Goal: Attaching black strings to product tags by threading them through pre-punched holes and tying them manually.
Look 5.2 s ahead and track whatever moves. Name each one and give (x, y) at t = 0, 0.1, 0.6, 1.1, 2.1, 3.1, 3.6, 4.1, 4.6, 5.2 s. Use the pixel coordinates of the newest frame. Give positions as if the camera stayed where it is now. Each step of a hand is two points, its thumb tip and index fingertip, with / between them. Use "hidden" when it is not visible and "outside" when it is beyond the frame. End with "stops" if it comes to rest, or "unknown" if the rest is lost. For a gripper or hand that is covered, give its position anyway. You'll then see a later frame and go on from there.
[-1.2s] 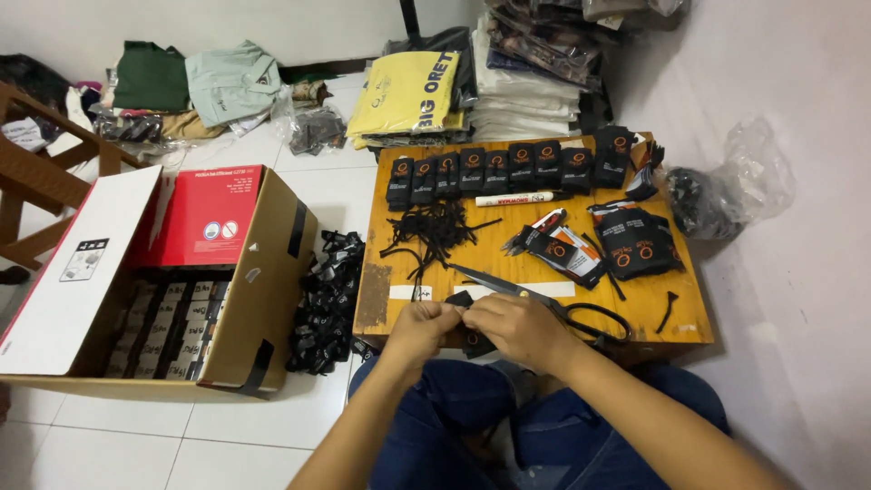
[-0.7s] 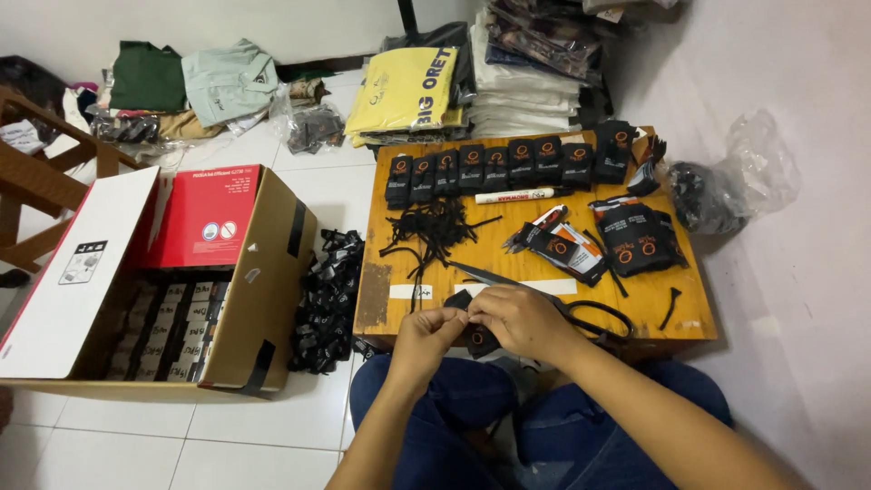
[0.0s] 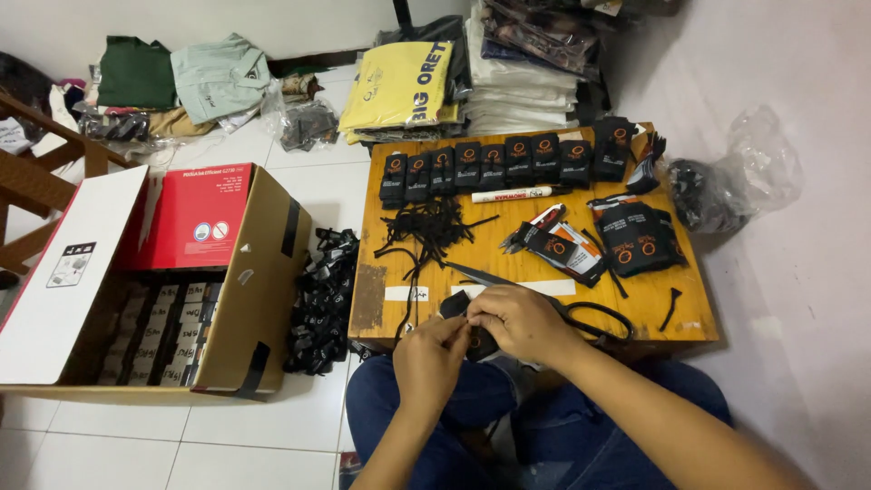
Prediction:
right hand: (478, 320)/(475, 319) (474, 319)/(472, 322) (469, 326)/(464, 322) (472, 330)/(455, 305) (472, 327)/(471, 324) (468, 317)/(464, 317) (468, 317)/(461, 316) (463, 323)/(465, 316) (471, 318)/(476, 321) (474, 318)/(480, 324)

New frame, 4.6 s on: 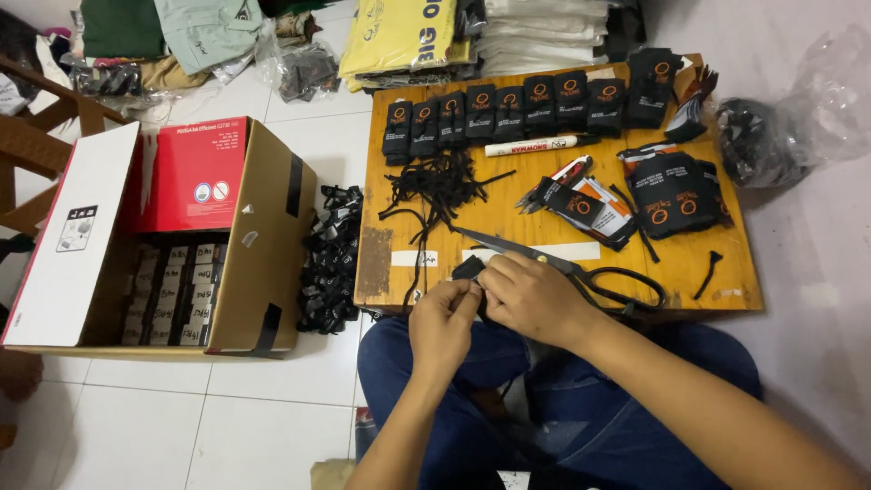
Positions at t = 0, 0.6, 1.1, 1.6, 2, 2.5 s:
left hand: (473, 293)/(476, 291) (464, 294)/(469, 291) (477, 302)/(478, 294) (474, 302)/(477, 293) (473, 304)/(474, 297) (451, 308)/(452, 282)
right hand: (487, 287)/(492, 289) (489, 288)/(496, 294) (487, 290)/(494, 297) (492, 291)/(497, 296) (497, 288)/(500, 297) (496, 269)/(484, 272)

